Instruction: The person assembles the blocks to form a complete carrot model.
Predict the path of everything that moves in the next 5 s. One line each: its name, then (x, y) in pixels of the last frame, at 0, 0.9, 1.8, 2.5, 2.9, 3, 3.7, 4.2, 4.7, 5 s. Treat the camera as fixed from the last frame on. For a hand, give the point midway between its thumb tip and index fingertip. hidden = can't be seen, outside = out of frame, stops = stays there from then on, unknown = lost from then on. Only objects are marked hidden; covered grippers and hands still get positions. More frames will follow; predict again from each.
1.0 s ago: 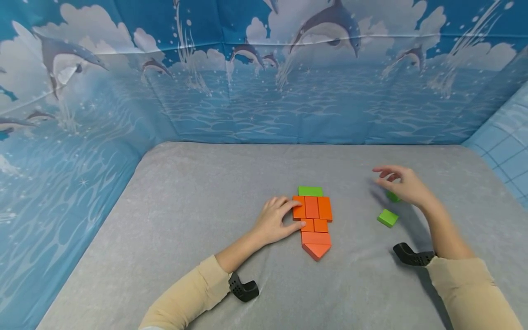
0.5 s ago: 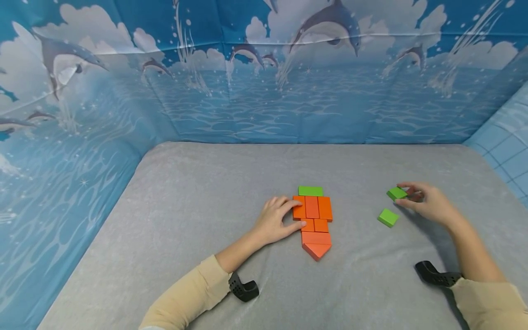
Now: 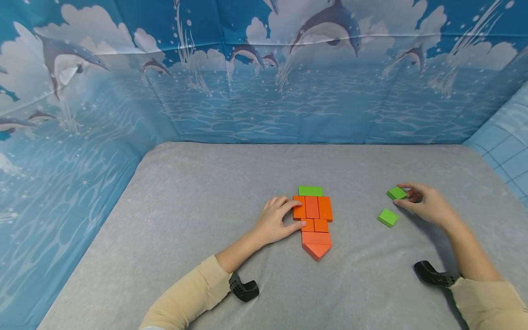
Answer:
small green square block: (398, 193) (334, 180) (325, 184) stops
small green square block: (388, 218) (388, 218) (388, 218) (388, 218) (388, 218) (388, 218) (385, 218) (364, 195) (315, 175) (300, 177)
right hand: (403, 193) (343, 181) (332, 184) (353, 181) (383, 207) (389, 211) (394, 216) (374, 195) (326, 174) (310, 176)

